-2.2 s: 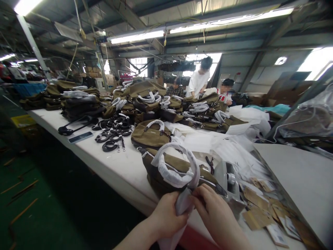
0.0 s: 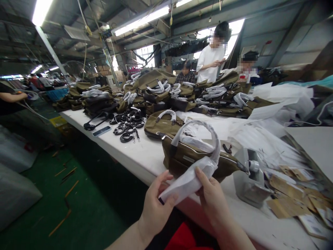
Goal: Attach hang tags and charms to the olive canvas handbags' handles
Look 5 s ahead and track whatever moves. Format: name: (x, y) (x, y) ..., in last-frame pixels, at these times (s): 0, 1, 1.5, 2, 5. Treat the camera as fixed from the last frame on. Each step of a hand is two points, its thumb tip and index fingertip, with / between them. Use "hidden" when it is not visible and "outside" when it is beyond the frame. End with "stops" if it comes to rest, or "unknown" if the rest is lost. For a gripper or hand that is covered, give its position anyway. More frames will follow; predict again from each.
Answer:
charm in white sleeve: (187, 182) (194, 186) (193, 191) (196, 190) (204, 187)
left hand: (174, 193)/(169, 173) (182, 215)/(190, 208) (193, 200)/(190, 205) (195, 210)/(194, 207) unknown
right hand: (195, 169)/(193, 177) (190, 177)/(189, 178) (210, 190)/(210, 202) (263, 180)/(261, 186) (303, 205)/(302, 199)

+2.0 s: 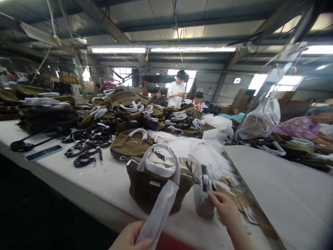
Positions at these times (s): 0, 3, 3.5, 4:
charm in white sleeve: (159, 215) (167, 209) stops
brown hang tag: hidden (231, 205) (251, 214) hidden
right hand: (208, 191)/(208, 197) (233, 207)/(233, 202) (257, 208)/(252, 210) outside

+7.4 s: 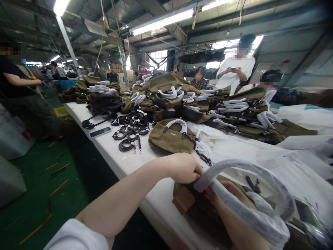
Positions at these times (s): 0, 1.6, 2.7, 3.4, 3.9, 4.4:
olive canvas handbag: (224, 212) (229, 208) (228, 204) (224, 204) (224, 223) (229, 228)
brown hang tag: (183, 200) (188, 203) (191, 209) (191, 209) hidden hidden
left hand: (198, 177)/(201, 184) (204, 186)/(212, 195) (157, 168)/(155, 163) (163, 178)/(161, 171) (285, 205)/(253, 177) outside/(299, 204)
right hand: (209, 186)/(210, 191) (217, 188)/(217, 192) unknown

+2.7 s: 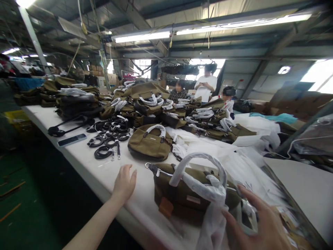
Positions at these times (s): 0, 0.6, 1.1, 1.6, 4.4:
olive canvas handbag: (193, 194) (188, 194) (183, 207) (185, 210) (193, 214)
left hand: (134, 171)/(132, 167) (140, 181)/(138, 174) (202, 178)/(195, 165) (226, 201)/(211, 177) (203, 160)/(196, 176)

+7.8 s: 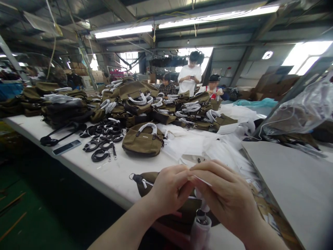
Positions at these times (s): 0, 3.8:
olive canvas handbag: (174, 205) (143, 134)
olive canvas handbag: (143, 141) (149, 175)
left hand: (197, 183)/(197, 188) (146, 191)/(144, 204)
right hand: (195, 179)/(189, 183) (194, 191)/(195, 190)

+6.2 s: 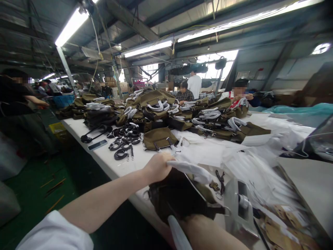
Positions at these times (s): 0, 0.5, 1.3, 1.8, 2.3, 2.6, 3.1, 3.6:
olive canvas handbag: (182, 198) (190, 209) (159, 190) (158, 193) (175, 200) (178, 196) (152, 184) (152, 184)
coiled black shoulder strap: hidden hidden (175, 186) (169, 184) (184, 198) (202, 215) (201, 203) (189, 213)
left hand: (171, 166)/(176, 169) (183, 174)/(185, 176) (157, 159)/(165, 157) (164, 178)/(162, 168) (168, 181)/(170, 180) (164, 171)/(167, 170) (185, 200)/(189, 187) (187, 204)/(183, 200)
right hand: (179, 229)/(173, 223) (179, 192)/(178, 196) (169, 172)/(168, 170) (161, 166)/(165, 168) (177, 180)/(177, 181) (190, 194)/(190, 194) (191, 180)/(188, 184) (176, 184)/(176, 187)

